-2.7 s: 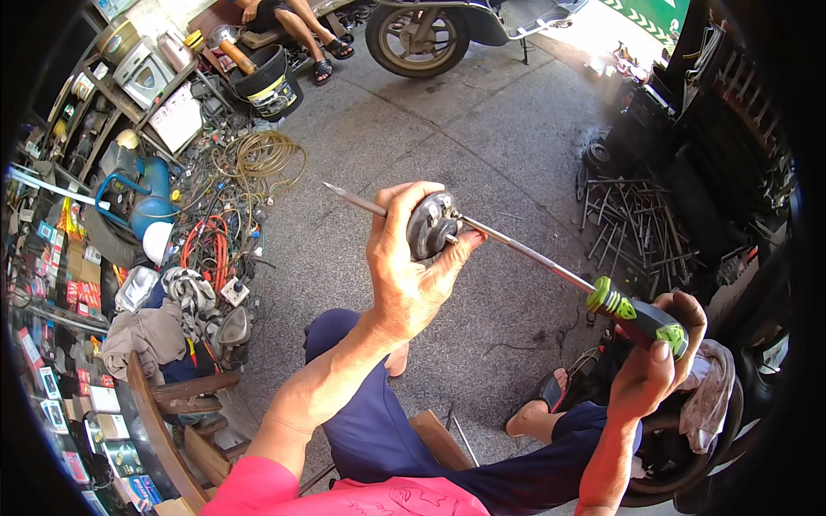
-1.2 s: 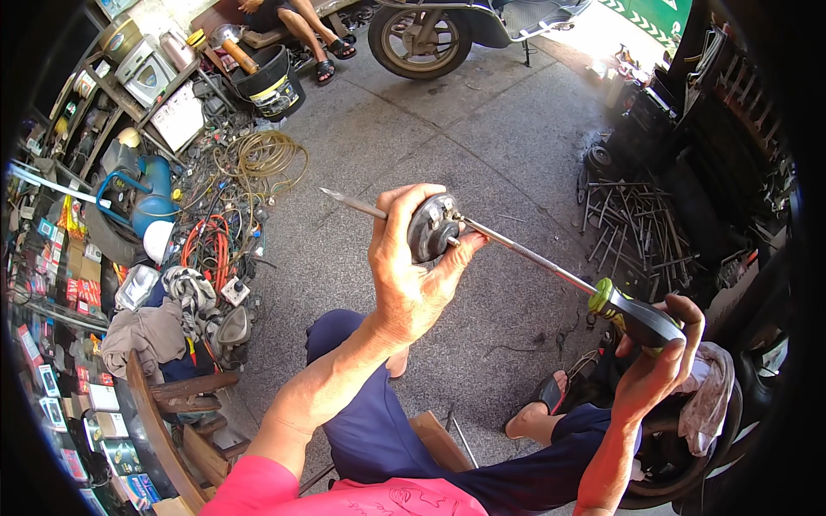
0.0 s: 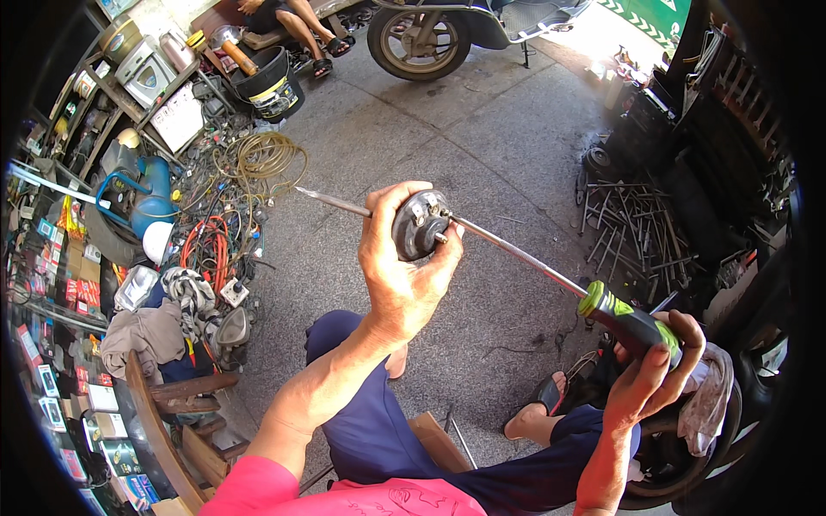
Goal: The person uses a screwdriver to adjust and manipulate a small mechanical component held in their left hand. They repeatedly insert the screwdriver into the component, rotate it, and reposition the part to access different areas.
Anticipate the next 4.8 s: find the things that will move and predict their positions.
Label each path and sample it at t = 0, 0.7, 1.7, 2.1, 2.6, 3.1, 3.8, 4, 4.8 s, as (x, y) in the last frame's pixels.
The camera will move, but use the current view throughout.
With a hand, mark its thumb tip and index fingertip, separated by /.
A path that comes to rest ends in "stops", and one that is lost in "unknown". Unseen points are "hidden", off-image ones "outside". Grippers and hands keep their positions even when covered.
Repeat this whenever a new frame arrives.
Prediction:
round black metal horn: (422, 224) (448, 224) (537, 287) (539, 289) stops
green and black handled screwdriver: (586, 295) (613, 333) (553, 370) (548, 378) (549, 375) (543, 382) (546, 371) stops
purple handled flathead screwdriver: (363, 212) (408, 204) (504, 258) (507, 270) (509, 277) (516, 289) (514, 277) (507, 267) (508, 265)
left hand: (453, 232)/(424, 191) (472, 239)/(466, 206) (536, 301)/(559, 262) (528, 303)/(561, 262) (533, 303)/(562, 264) (531, 304)/(566, 268) (532, 307)/(565, 266) stops
right hand: (665, 348)/(673, 309) (701, 324)/(694, 310) (561, 287)/(549, 297) (560, 291)/(551, 296) stops

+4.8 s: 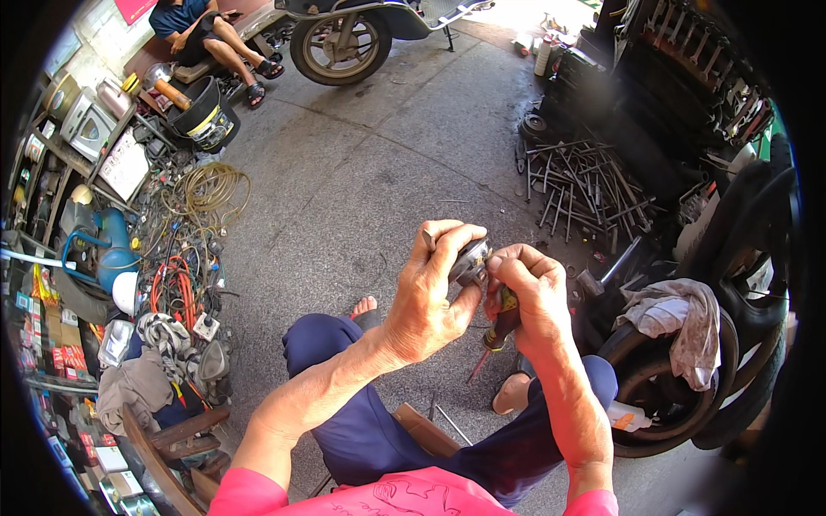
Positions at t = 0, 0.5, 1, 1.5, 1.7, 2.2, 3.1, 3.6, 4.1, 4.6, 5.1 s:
round black metal horn: (470, 262) (456, 250) (424, 231) (418, 235) (414, 160) (525, 200) (503, 226) (475, 211) (327, 157) (318, 159) (325, 166)
green and black handled screwdriver: (494, 338) (502, 329) (689, 275) (596, 262) (630, 302) (721, 384) (670, 417) (672, 425) (635, 380) (642, 355) (657, 359)
purple handled flathead screwdriver: (430, 241) (408, 219) (388, 218) (359, 218) (355, 143) (472, 160) (430, 181) (388, 179) (241, 165) (235, 175) (240, 182)
left hand: (470, 281)/(481, 229) (478, 273)/(468, 222) (440, 235)/(440, 222) (446, 245)/(422, 197) (455, 174)/(437, 138) (519, 192)/(535, 166) (537, 249)/(530, 192) (515, 230)/(496, 168) (369, 155)/(320, 102) (368, 158)/(312, 109) (370, 167)/(317, 110)
right hand: (496, 260)/(490, 265) (511, 255)/(507, 261) unknown

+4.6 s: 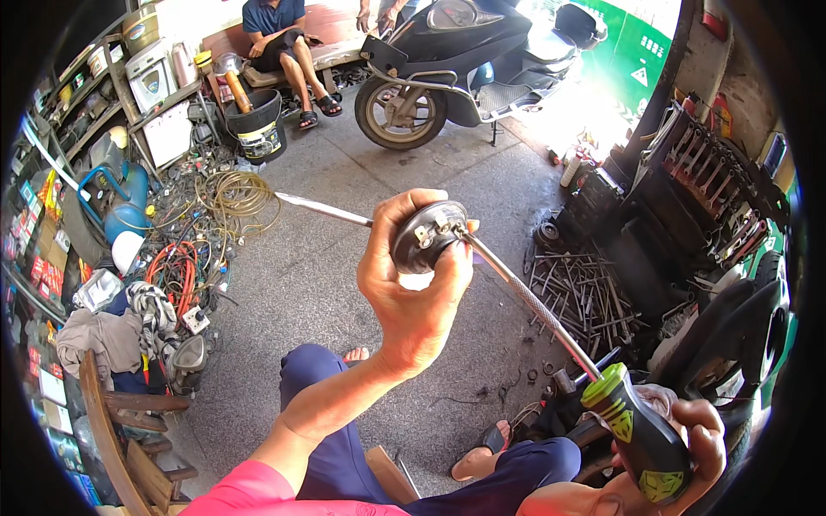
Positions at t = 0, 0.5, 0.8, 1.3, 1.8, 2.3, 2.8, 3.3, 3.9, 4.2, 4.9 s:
round black metal horn: (430, 236) (435, 243) (434, 239) (437, 240) (441, 244) (444, 246) (438, 242) (439, 243) stops
green and black handled screwdriver: (598, 378) (606, 386) (606, 378) (612, 378) (618, 379) (623, 377) (618, 370) (618, 366) (618, 367) (621, 366) (617, 372)
purple handled flathead screwdriver: (364, 221) (369, 229) (369, 225) (373, 227) stops
left hand: (461, 247)/(437, 202) (463, 254)/(443, 206) (456, 251)/(442, 203) (457, 259)/(446, 206) stops
right hand: (618, 488)/(710, 421) (680, 479)/(702, 412) (645, 457)/(678, 404) (649, 461)/(682, 399) (653, 465)/(692, 394) (651, 463)/(725, 384) (636, 461)/(680, 391) (656, 442)/(694, 380) (686, 438)/(733, 384) (663, 440)/(713, 369) (696, 447)/(722, 385)

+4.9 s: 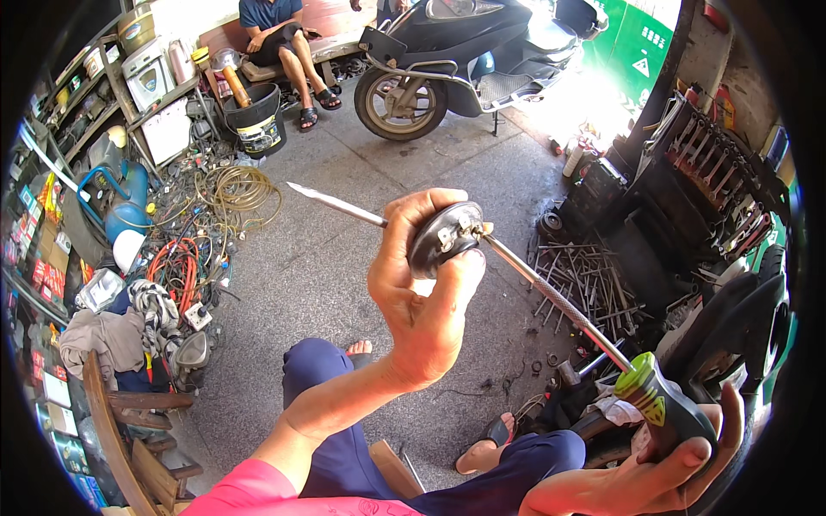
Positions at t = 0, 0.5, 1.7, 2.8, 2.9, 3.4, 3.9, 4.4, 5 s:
round black metal horn: (445, 237) (447, 237) (445, 237) (413, 252) (412, 252) (412, 255) (410, 254) (408, 246) (408, 244)
green and black handled screwdriver: (627, 368) (630, 363) (628, 359) (637, 396) (641, 392) (640, 408) (642, 392) (635, 372) (637, 373)
purple handled flathead screwdriver: (378, 221) (380, 221) (379, 220) (327, 249) (326, 249) (324, 253) (323, 253) (325, 246) (327, 242)
left hand: (463, 253)/(453, 199) (461, 256)/(448, 194) (458, 257)/(448, 196) (442, 278)/(413, 200) (441, 279)/(412, 200) (443, 280)/(410, 200) (440, 278)/(407, 198) (437, 267)/(407, 195) (439, 261)/(409, 192)
right hand: (708, 446)/(732, 382) (707, 432)/(738, 376) (685, 426)/(747, 370) (680, 492)/(728, 395) (680, 492)/(727, 394) (701, 481)/(741, 386) (699, 485)/(735, 389) (706, 476)/(733, 384) (694, 440)/(755, 366)

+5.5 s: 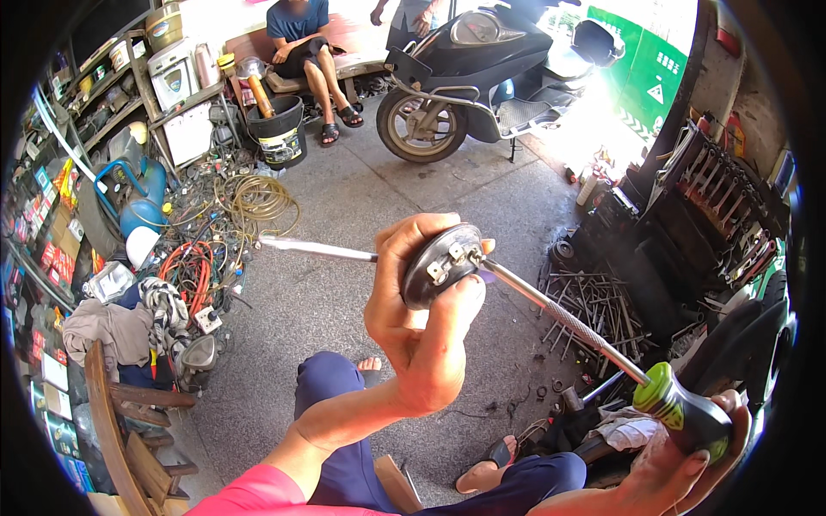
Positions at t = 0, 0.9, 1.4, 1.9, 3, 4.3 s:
round black metal horn: (440, 264) (531, 343) (539, 361) stops
green and black handled screwdriver: (645, 381) (562, 412) (568, 421) (566, 424) (570, 419) (566, 416)
purple handled flathead screwdriver: (366, 257) (460, 324) (474, 356) (471, 355) (477, 361) (520, 293)
small metal screw: (476, 258) (553, 345) (560, 362) (559, 362) (560, 367) (572, 342)
left hand: (465, 283)/(444, 219) (538, 361)/(550, 309) (546, 371)/(565, 331) (546, 371)/(564, 331) (546, 373)/(568, 338) (560, 337)/(570, 335)
right hand: (704, 460)/(744, 404) (562, 347)/(557, 349) (572, 354)/(568, 357) (565, 360)/(564, 363) (568, 356)/(564, 357) (583, 341)/(565, 350)

